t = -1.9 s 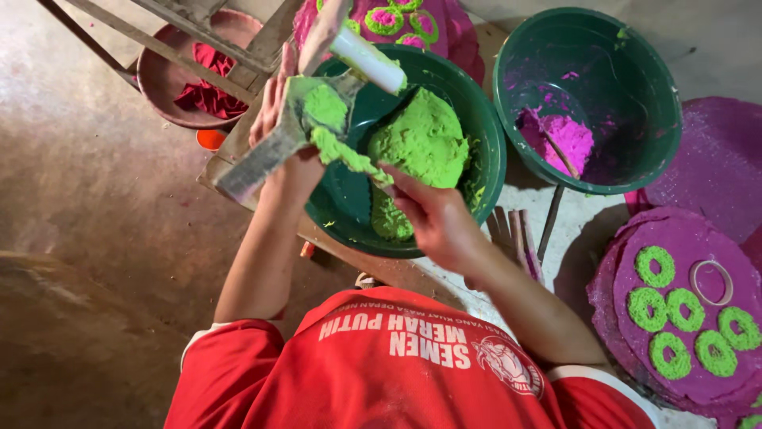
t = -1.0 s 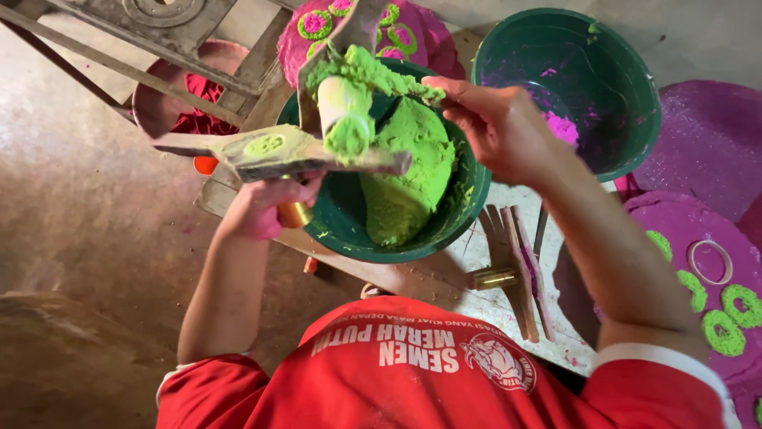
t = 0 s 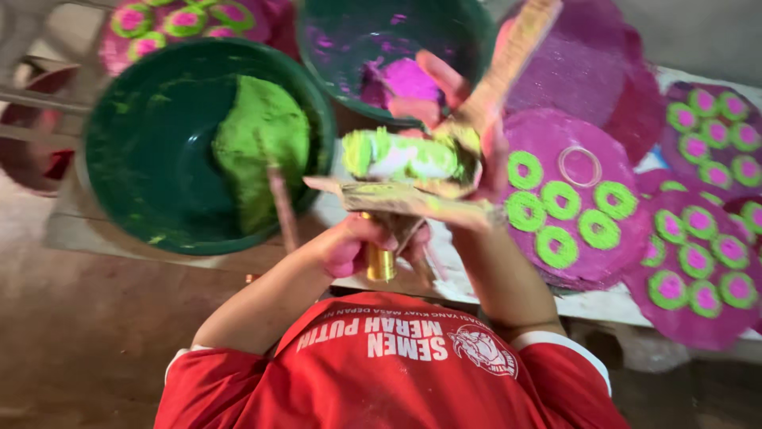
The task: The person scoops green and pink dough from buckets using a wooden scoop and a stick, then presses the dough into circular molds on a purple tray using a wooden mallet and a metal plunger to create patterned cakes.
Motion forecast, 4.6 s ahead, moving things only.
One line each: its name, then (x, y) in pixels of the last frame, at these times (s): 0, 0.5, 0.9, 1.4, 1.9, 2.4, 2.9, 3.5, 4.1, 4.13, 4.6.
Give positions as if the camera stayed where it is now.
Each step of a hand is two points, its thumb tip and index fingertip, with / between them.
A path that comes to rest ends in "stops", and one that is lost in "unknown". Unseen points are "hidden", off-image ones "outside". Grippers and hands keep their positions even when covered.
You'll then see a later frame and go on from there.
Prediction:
wooden dough press with green-stained plunger and brass barrel: (405, 191) (532, 291) (574, 262) (702, 269) (661, 238) (668, 245) (652, 243) (568, 220) (531, 183) (532, 183) (538, 170)
thin white ring mold: (579, 167) (579, 167) (579, 167) (579, 167) (516, 184) (511, 207) (506, 208) hidden hidden hidden (501, 197)
round purple tray with green dough rings: (566, 200) (566, 200) (566, 200) (511, 218) (554, 185) stops
left hand: (386, 240)/(412, 212) (520, 310)/(529, 287) (549, 285)/(568, 266) (461, 150)/(464, 152) (462, 223)/(480, 200) (472, 236)/(504, 229) (480, 232)/(486, 219) (504, 121)/(568, 105) (457, 116)/(473, 116) (456, 118)/(473, 117) (462, 103)/(483, 116)
right hand: (497, 139)/(471, 58) (584, 336)/(598, 292) (624, 328)/(592, 272) (658, 325)/(635, 282) (617, 297)/(602, 257) (618, 302)/(614, 256) (608, 298)/(601, 260) (632, 249)/(560, 269) (578, 198)/(564, 247) (578, 198)/(563, 246) (571, 190)/(564, 218)

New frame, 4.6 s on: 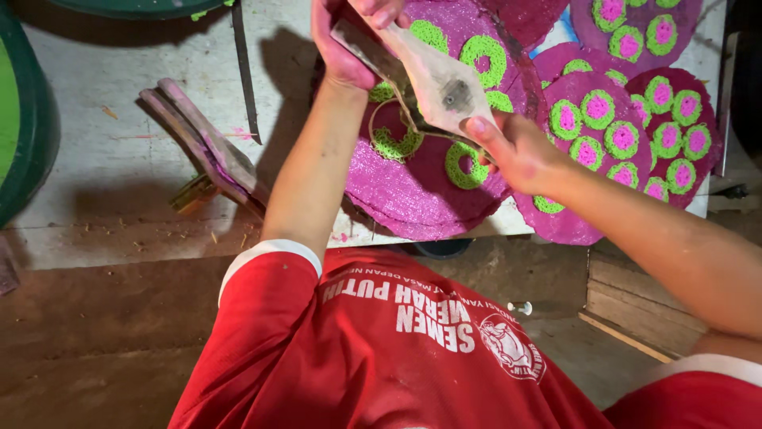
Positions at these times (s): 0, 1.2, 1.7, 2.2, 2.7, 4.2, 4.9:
wooden dough press with green-stained plunger and brass barrel: (438, 89) (577, 165) (592, 182) (594, 157) (577, 157) (600, 191) (615, 198)
thin white ring mold: (395, 129) (409, 124) (412, 122) (422, 131) (422, 131) (420, 128) (439, 177)
left hand: outside/(359, 6) (376, 141)/(419, 149) (393, 155)/(400, 150) outside (248, 158)/(248, 147) (428, 164)/(395, 88) (439, 206)/(424, 143)
right hand: (473, 121)/(472, 144) (613, 228)/(531, 198) (616, 247)/(544, 209) (614, 222)/(545, 195) (595, 222)/(524, 191) (606, 266)/(550, 215) (623, 266)/(562, 222)

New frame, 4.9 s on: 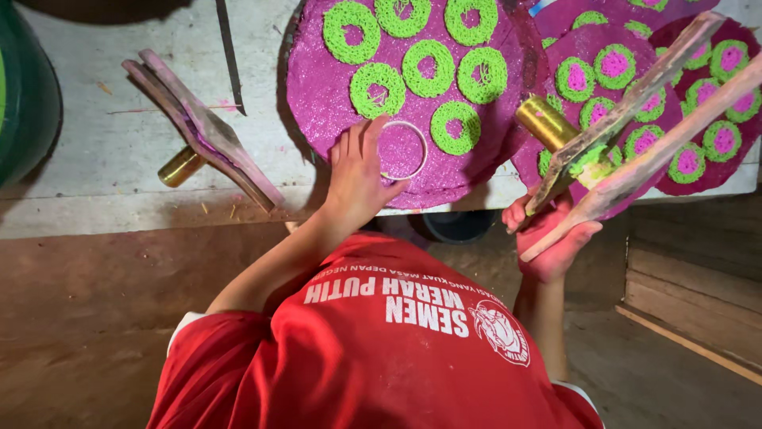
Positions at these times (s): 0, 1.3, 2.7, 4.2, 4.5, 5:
wooden dough press with green-stained plunger and brass barrel: (593, 161) (347, 97) (433, 33) (345, 287) (362, 338) (146, 325)
thin white ring mold: (399, 150) (348, 134) (344, 124) (272, 114) stops
left hand: (406, 182)/(380, 114) (207, 50)/(242, 55) (362, 127)/(300, 89) (366, 261)/(357, 237) (345, 310)/(341, 302) (128, 322)/(142, 285)
right hand: (602, 236)/(540, 192) (396, 93)/(430, 136) (489, 60)/(478, 93) (408, 310)/(399, 241) (435, 326)/(409, 269) (175, 342)/(215, 304)

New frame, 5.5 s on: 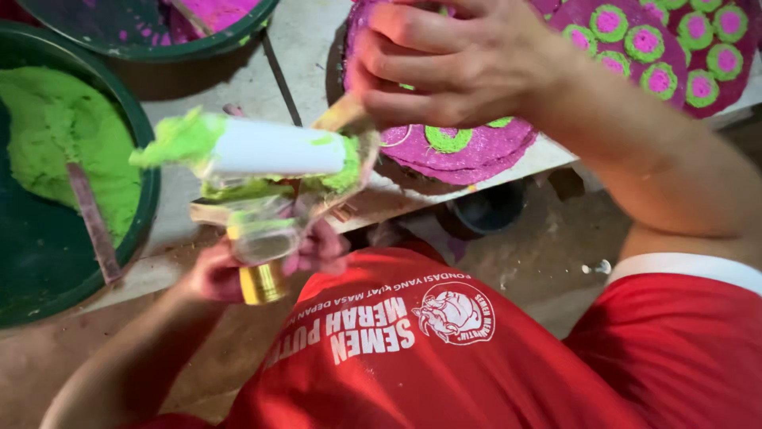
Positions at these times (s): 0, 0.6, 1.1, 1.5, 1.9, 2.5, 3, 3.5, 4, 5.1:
wooden dough press with green-stained plunger and brass barrel: (274, 185) (213, 186) (176, 230) (76, 400) outside outside outside outside outside outside
wooden stick coated in green dough: (92, 218) (92, 218) (92, 218) (92, 218) (138, 187) (40, 203) (104, 249) (78, 248) outside outside
thin white ring mold: (393, 133) (376, 113) (360, 127) stops
left hand: (265, 251)/(305, 229) (257, 232)/(251, 203) (249, 259)/(232, 231) (160, 350)/(123, 352) (31, 332)/(8, 342) outside outside outside outside outside
right hand: (397, 73)/(390, 76) (372, 142)/(370, 134) (377, 83)/(366, 88) (145, 86)/(143, 84) (134, 186)/(144, 164) (95, 190)/(117, 183) (165, 238)/(119, 229) (121, 231)/(111, 227) outside (6, 206)/outside

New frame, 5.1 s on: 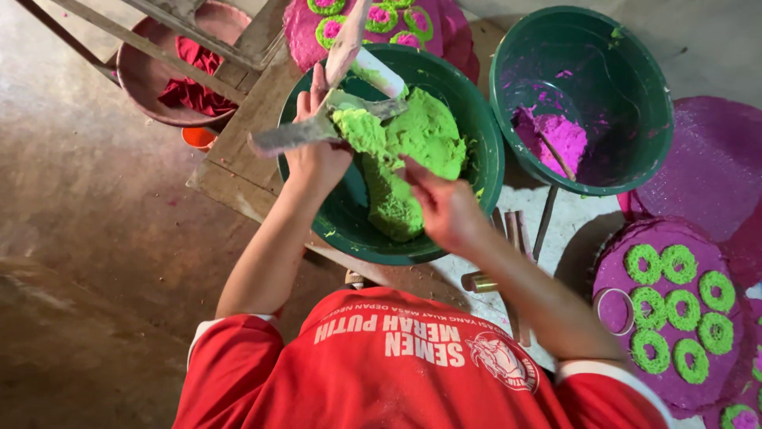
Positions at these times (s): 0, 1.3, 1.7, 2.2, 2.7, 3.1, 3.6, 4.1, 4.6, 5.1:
wooden dough press with green-stained plunger and brass barrel: (345, 113) (338, 159) (340, 143) (312, 107) (290, 55) (516, 255) (651, 393) (686, 407) (688, 378) (638, 351)
wooden stick coated in green dough: (399, 167) (486, 178) (468, 184) (380, 186) (415, 193) (402, 220) stops
left hand: (357, 125)/(335, 76) (347, 182)/(338, 113) (351, 167)/(336, 106) (337, 112)/(303, 70) (321, 83)/(311, 58) (453, 279)/(482, 241) (583, 392)/(603, 378) outside/(671, 415) (604, 278)/(635, 279) (554, 250)/(574, 257)
right hand: (419, 190)/(409, 162) (449, 187)/(447, 178) (422, 186)/(419, 173) (407, 200)/(396, 170) (410, 208)/(408, 187) (656, 257)/(659, 166) outside outside/(677, 414) (737, 410)/(660, 426) (677, 380)/(637, 410)

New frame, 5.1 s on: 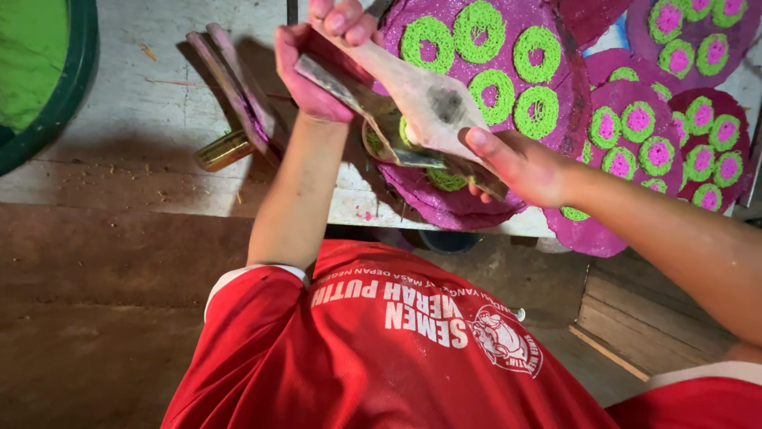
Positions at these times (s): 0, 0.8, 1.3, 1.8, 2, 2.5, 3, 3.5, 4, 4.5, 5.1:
wooden dough press with green-stained plunger and brass barrel: (423, 119) (417, 122) (570, 32) outside outside outside stops
wooden dough press with pink-stained plunger and brass barrel: (244, 107) (244, 107) (244, 107) (244, 107) (244, 107) (274, 151) (368, 164) (466, 133) (494, 142) outside outside
thin white ring mold: (379, 137) (379, 137) (398, 125) (316, 137) (206, 160) (189, 167) (178, 188) stops
left hand: (291, 22)/(317, 20) (301, 17)/(329, 23) (393, 142)/(373, 52) (337, 170)/(281, 105) (253, 182)/(170, 134) (243, 168)/(193, 128) (317, 43)/(328, 51) (398, 9)/(398, 44) (414, 120)/(433, 65) (316, 323)/(339, 296) (53, 204)/(143, 144)
right hand: (476, 129)/(465, 172) (467, 128)/(466, 160) (614, 85)/(549, 103) outside outside (316, 186)/(335, 169) (407, 203)/(409, 182) (485, 149)/(475, 148) (489, 161)/(468, 141) (379, 391)/(384, 304) (390, 25)/(389, 15)

